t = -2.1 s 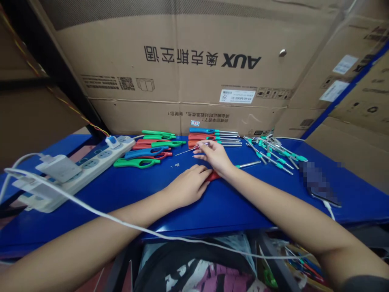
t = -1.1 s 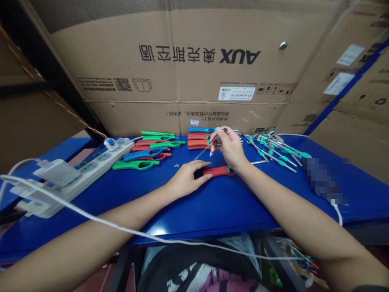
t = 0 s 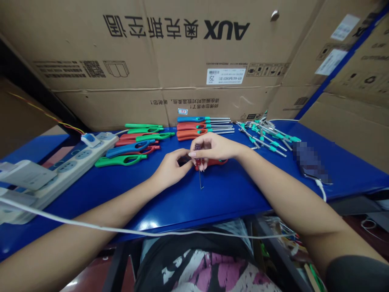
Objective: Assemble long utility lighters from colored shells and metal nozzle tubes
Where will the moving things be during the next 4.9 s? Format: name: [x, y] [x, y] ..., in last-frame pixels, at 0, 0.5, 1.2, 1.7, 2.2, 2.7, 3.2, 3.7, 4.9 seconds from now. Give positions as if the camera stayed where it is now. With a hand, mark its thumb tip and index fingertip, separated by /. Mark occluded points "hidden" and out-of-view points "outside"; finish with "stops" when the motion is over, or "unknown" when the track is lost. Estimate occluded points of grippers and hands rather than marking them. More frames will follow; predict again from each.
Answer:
small screwdriver: [199, 166] [202, 169] [206, 139] [206, 139] [206, 139] [205, 139] [205, 139] [203, 141] [200, 139]
left hand: [195, 160]/[196, 161] [195, 161]/[197, 161] [203, 164]/[202, 163] [202, 164]/[201, 166] [202, 165]/[201, 167] [199, 163]/[199, 165] [200, 162]/[198, 165] [200, 164]/[199, 166] [199, 171]/[200, 158]
right hand: [190, 158]/[195, 160] [192, 162]/[196, 164] [202, 116]/[208, 126] [204, 115]/[208, 125] [202, 119]/[208, 127] [198, 123]/[205, 129] [201, 120]/[206, 127] [196, 124]/[199, 130] [195, 135]/[191, 126]

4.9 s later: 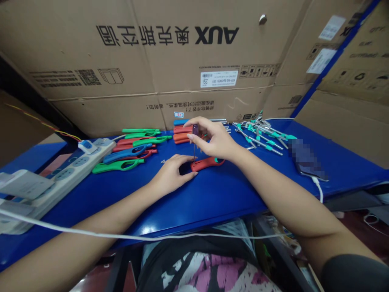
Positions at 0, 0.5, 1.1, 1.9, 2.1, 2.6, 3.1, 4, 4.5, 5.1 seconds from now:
small screwdriver: [195, 142] [194, 144] [194, 145] [193, 146] [193, 147] [193, 146] [195, 147] [192, 149] stops
right hand: [190, 138]/[185, 130] [189, 140]/[185, 133] [188, 142]/[183, 134] [188, 144]/[182, 136] [188, 144]/[182, 137] [190, 143]/[182, 136] [186, 146]/[185, 137] [187, 141]/[183, 140] [189, 140]/[180, 137] [184, 147]/[182, 141]

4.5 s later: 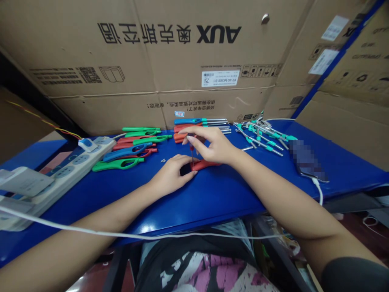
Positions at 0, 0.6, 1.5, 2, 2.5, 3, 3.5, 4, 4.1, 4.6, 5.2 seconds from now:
red utility lighter: [211, 163] [211, 163] [212, 163] [212, 163] [212, 163] [211, 163] [212, 162] [213, 162] [213, 162] [208, 164] [203, 163]
small screwdriver: [192, 148] [193, 149] [194, 150] [193, 150] [193, 150] [191, 151] [192, 150] [192, 150] [193, 150] [190, 151] [188, 155]
right hand: [189, 140]/[180, 137] [185, 147]/[182, 140] [186, 146]/[185, 144] [187, 145]/[182, 141] [189, 140]/[180, 139] [189, 143]/[178, 141] [189, 142]/[182, 143] [188, 142]/[180, 142] [186, 143]/[183, 144] [188, 145]/[177, 143] [187, 149]/[178, 152]

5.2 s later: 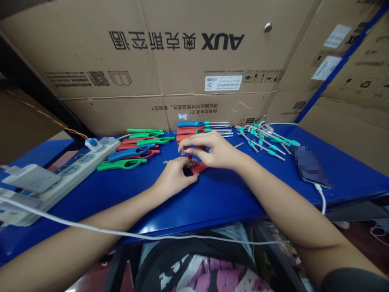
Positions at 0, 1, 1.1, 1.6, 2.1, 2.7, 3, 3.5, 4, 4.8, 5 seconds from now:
red utility lighter: [204, 165] [204, 165] [203, 166] [207, 162] [200, 128] stops
small screwdriver: [190, 157] hidden hidden hidden hidden [243, 138] [242, 139] hidden hidden hidden hidden
blue lighter shell half: [129, 152] [129, 152] [129, 152] [129, 152] [129, 152] [129, 152] [129, 152] [129, 152] [129, 152] [159, 137] [200, 154]
left hand: [195, 174]/[194, 170] [195, 174]/[197, 168] [194, 174]/[197, 169] [189, 172]/[191, 165] [183, 131]/[187, 127] [185, 130]/[186, 127] [185, 130]/[186, 126] [153, 129]/[152, 126] [154, 134]/[151, 135] [160, 146]/[153, 150] [197, 166]/[193, 166]
right hand: [189, 151]/[180, 153] [187, 152]/[189, 155] [190, 151]/[183, 150] [236, 118]/[230, 113] [247, 127]/[243, 127] [242, 147]/[237, 145] [237, 146]/[236, 144] [235, 133]/[230, 130] [229, 133]/[224, 129] [222, 137]/[217, 134] [218, 142]/[210, 139]

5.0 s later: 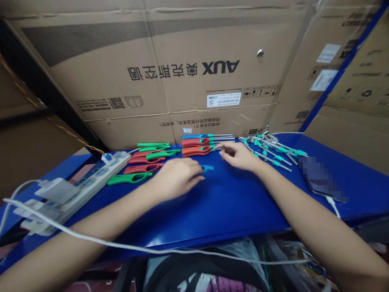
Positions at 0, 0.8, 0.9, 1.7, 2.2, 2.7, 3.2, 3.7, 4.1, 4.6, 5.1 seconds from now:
blue lighter shell half: [202, 169] [210, 182] [205, 178] [203, 178] [205, 171] [202, 170] stops
blue lighter shell half: hidden [208, 184] [205, 180] [205, 179] [205, 176] [208, 183] [209, 182] [207, 178] [205, 176] stops
small igniter with white wires: hidden hidden hidden hidden hidden hidden hidden hidden hidden [214, 151] [204, 172]
left hand: [201, 178]/[198, 178] [202, 187]/[204, 176] [201, 184]/[203, 175] [199, 182]/[201, 174] [197, 181]/[198, 168] [196, 175]/[194, 166] [204, 188]/[202, 182] [201, 182]/[200, 178] [200, 181]/[199, 178] [199, 174]/[196, 159] [201, 176]/[204, 172]
right hand: [221, 155]/[214, 151] [220, 170]/[217, 171] [219, 174]/[218, 174] [218, 182]/[223, 179] [216, 165]/[221, 168] [216, 176]/[225, 177] [250, 149]/[250, 147] [258, 155]/[259, 155] [255, 147]/[256, 148] [225, 154]/[227, 154] [206, 178]/[207, 174]

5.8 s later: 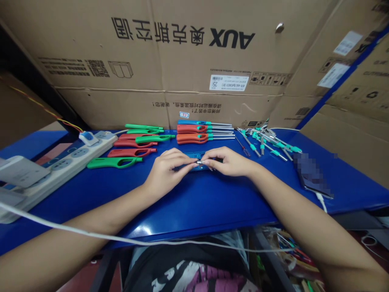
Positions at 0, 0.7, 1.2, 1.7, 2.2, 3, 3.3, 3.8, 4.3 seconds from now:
small igniter with white wires: [199, 162] [200, 169] [198, 167] [199, 161] [199, 156] [207, 167] stops
left hand: [196, 166]/[199, 163] [199, 171]/[199, 169] [200, 167]/[197, 167] [200, 163]/[198, 162] [191, 160]/[193, 152] [198, 163]/[201, 161] [197, 163]/[199, 163] stops
right hand: [203, 163]/[203, 169] [203, 168]/[203, 175] [205, 168]/[198, 165] [205, 165]/[195, 160] [214, 160]/[207, 156] [221, 169]/[218, 165] [222, 169]/[222, 167] stops

